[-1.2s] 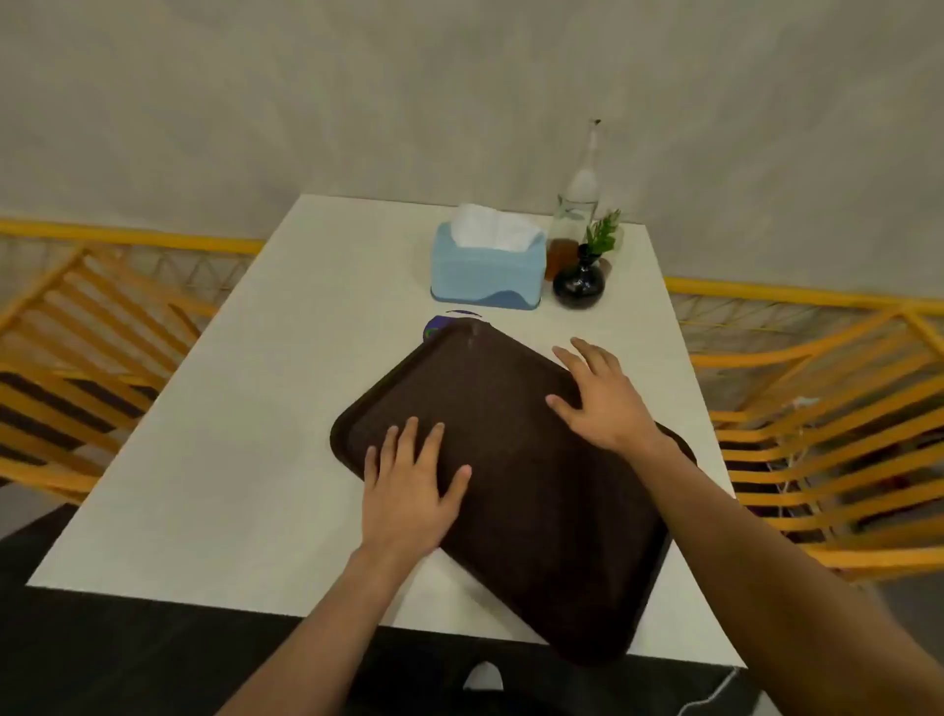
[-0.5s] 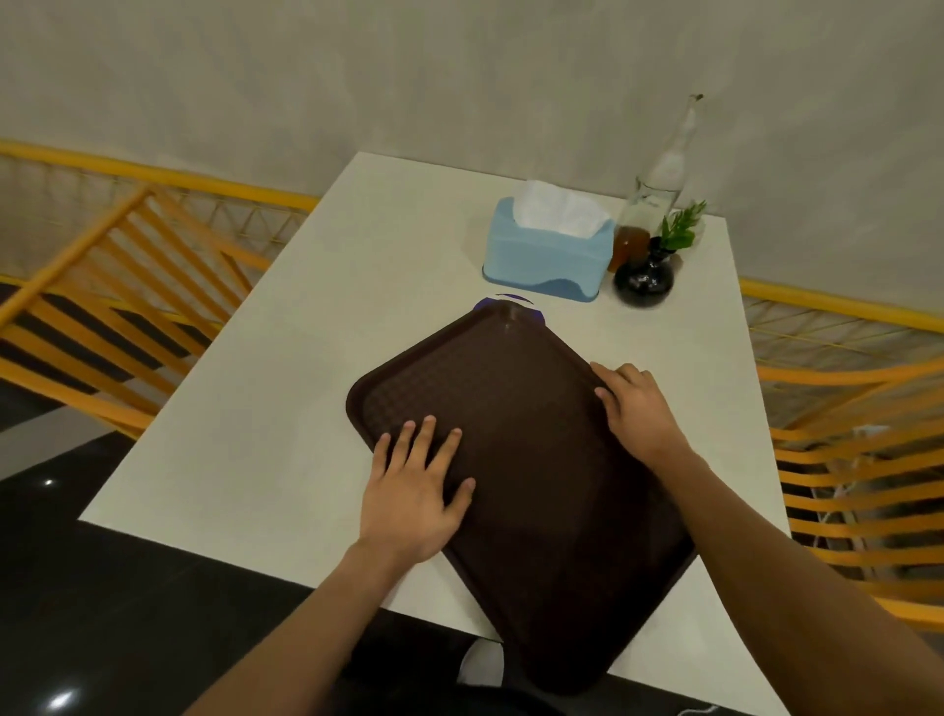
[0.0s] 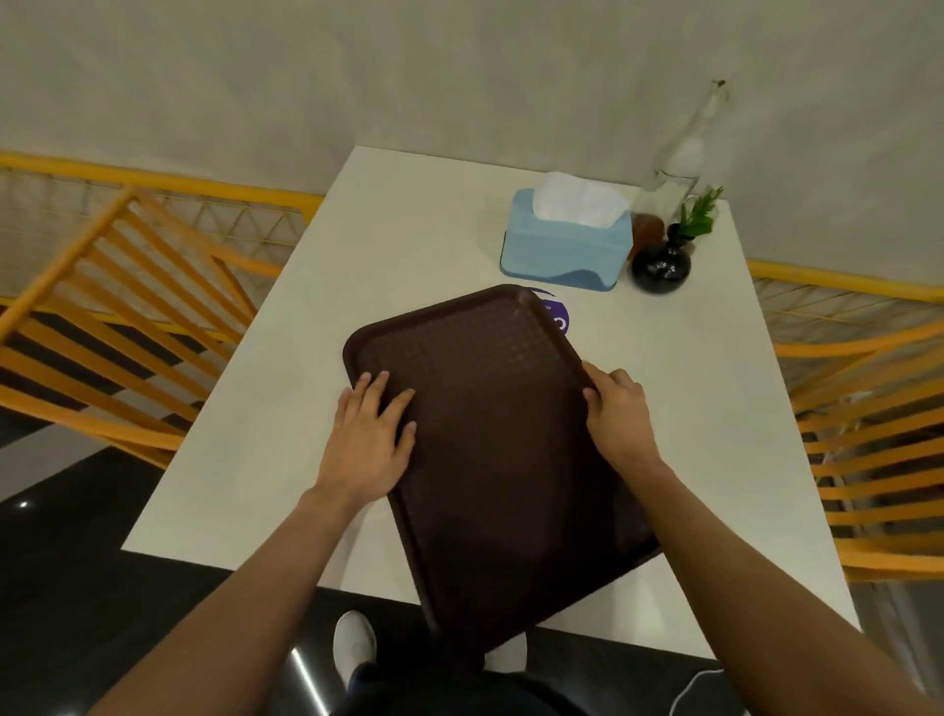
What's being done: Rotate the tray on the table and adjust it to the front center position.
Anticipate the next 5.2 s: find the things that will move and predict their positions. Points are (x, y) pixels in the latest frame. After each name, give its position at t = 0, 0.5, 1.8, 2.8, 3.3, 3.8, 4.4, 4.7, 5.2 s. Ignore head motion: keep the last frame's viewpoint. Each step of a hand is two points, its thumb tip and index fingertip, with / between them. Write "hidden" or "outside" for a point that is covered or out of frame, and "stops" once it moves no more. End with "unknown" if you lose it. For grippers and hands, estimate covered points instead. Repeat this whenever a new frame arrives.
dark brown plastic tray: (496, 446) (419, 423) (357, 349) (372, 363) (371, 365) (378, 371) (372, 372) (371, 374) (374, 354)
left hand: (411, 419)/(405, 388) (332, 418)/(304, 374) (254, 348)/(250, 323) (275, 372)/(261, 329) (271, 377)/(256, 336) (275, 382)/(260, 339) (273, 374)/(256, 331) (300, 360)/(296, 316) (476, 276)/(452, 223)
right hand: (593, 388)/(587, 362) (512, 418)/(530, 374) (427, 379)/(467, 343) (449, 390)/(482, 365) (449, 399)/(476, 369) (452, 407)/(484, 376) (446, 402)/(491, 375) (457, 408)/(484, 388) (574, 301)/(603, 282)

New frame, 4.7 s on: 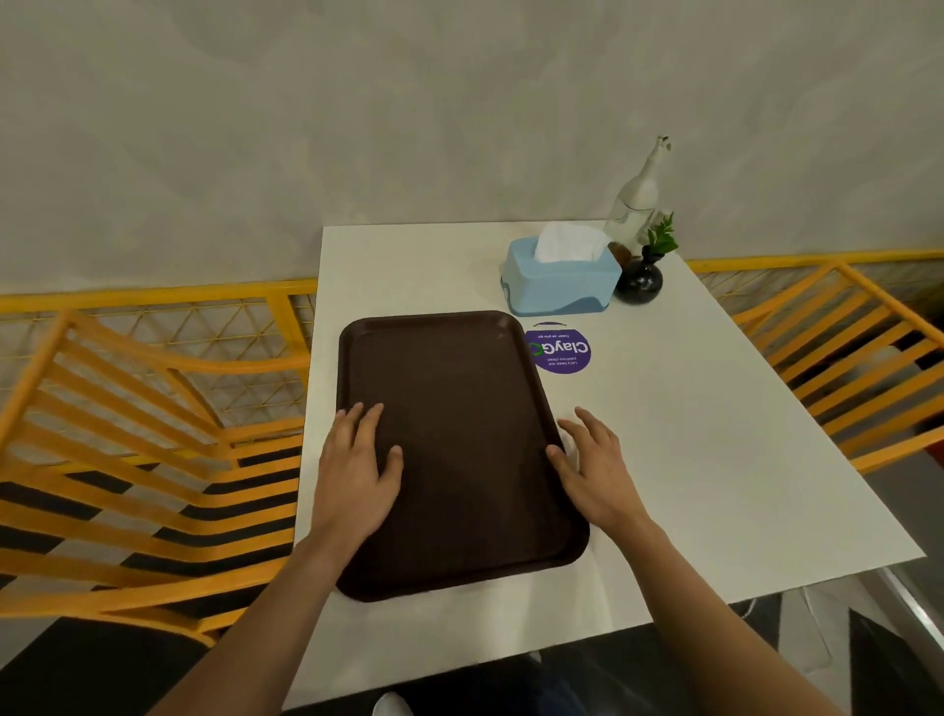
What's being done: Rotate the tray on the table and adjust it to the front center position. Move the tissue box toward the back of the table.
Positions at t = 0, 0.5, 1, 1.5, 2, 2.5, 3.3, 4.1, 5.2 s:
dark brown plastic tray: (447, 438) (441, 419) stops
light blue tissue box: (561, 275) (561, 275) (564, 272) (561, 274) (553, 264) (477, 247) (375, 228) stops
left hand: (396, 443)/(374, 402) (529, 324)/(493, 282) (573, 300)/(510, 254) (566, 297)/(526, 264) (547, 282)/(513, 249) (468, 265)/(432, 231) (351, 252)/(321, 212) (351, 248)/(322, 236) (348, 251)/(324, 237)
right hand: (552, 444)/(560, 420) (604, 325)/(618, 304) (595, 292)/(616, 260) (590, 297)/(609, 267) (583, 287)/(601, 264) (507, 270)/(529, 246) (399, 248)/(424, 223) (391, 240)/(414, 214) (395, 240)/(413, 219)

